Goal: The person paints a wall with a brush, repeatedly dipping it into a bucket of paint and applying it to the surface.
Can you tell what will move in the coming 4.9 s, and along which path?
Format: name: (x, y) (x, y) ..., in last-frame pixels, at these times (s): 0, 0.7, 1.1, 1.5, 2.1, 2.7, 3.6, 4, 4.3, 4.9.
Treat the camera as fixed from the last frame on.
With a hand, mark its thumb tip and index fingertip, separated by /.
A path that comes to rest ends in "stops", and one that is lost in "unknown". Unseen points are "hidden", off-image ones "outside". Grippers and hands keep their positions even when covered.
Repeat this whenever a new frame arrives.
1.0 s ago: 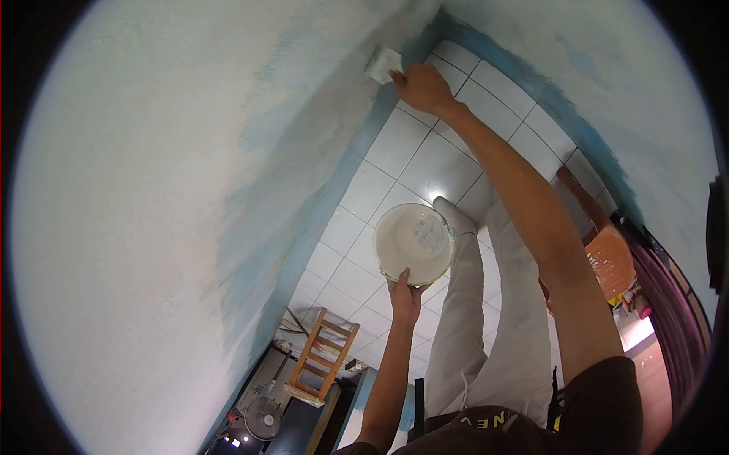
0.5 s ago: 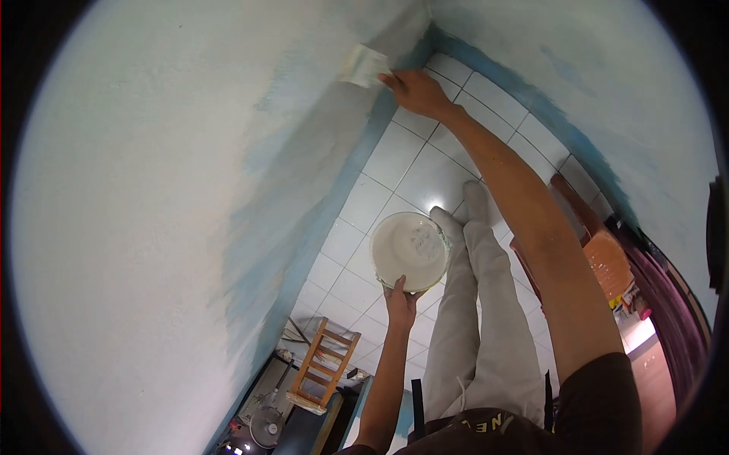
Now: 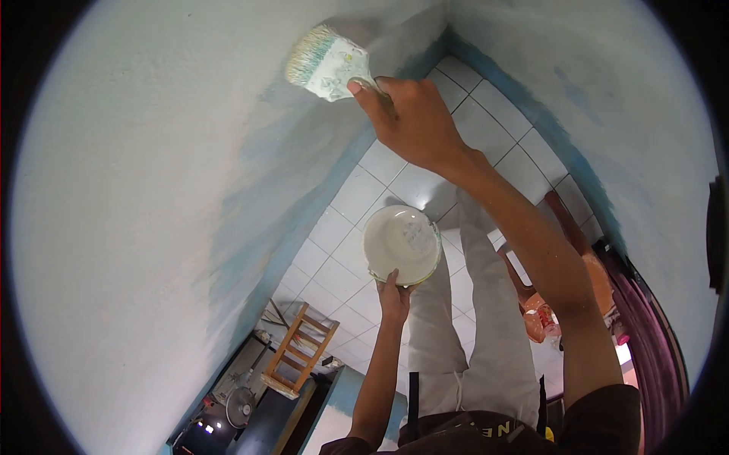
wide white paintbrush: (331, 66) (322, 110) (360, 103) (310, 108) (377, 111) (339, 111) (405, 109) (335, 57) (384, 70) (279, 44)
white paint bucket: (402, 245) (402, 254) (400, 253) (402, 255) (396, 255) (400, 251) (380, 249) (390, 249) (395, 244) (396, 242)
left hand: (397, 270)/(387, 259) (400, 279)/(389, 267) (396, 279)/(387, 268) (400, 282)/(390, 268) (392, 279)/(384, 269) (396, 277)/(386, 265) (375, 274)/(364, 261) (384, 273)/(372, 259) (388, 272)/(374, 258) (393, 271)/(380, 257)
right hand: (359, 92)/(384, 116) (337, 133)/(359, 148) (371, 117)/(381, 123) (332, 131)/(355, 150) (378, 118)/(390, 128) (352, 125)/(366, 129) (403, 112)/(413, 119) (359, 81)/(384, 104) (390, 80)/(402, 93) (314, 66)/(351, 88)

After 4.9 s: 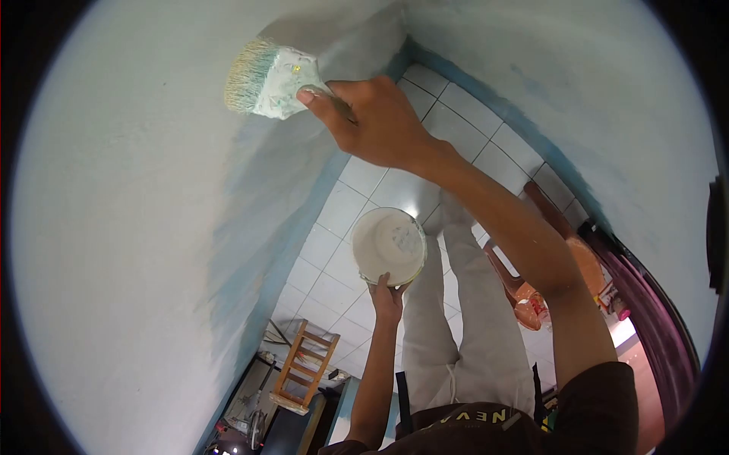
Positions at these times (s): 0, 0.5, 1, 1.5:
wide white paintbrush: (277, 81) (356, 86) (335, 76) (328, 72)
right hand: (309, 100)/(340, 115) (362, 93)/(380, 109) (347, 89)/(353, 96) (347, 85)/(380, 108)

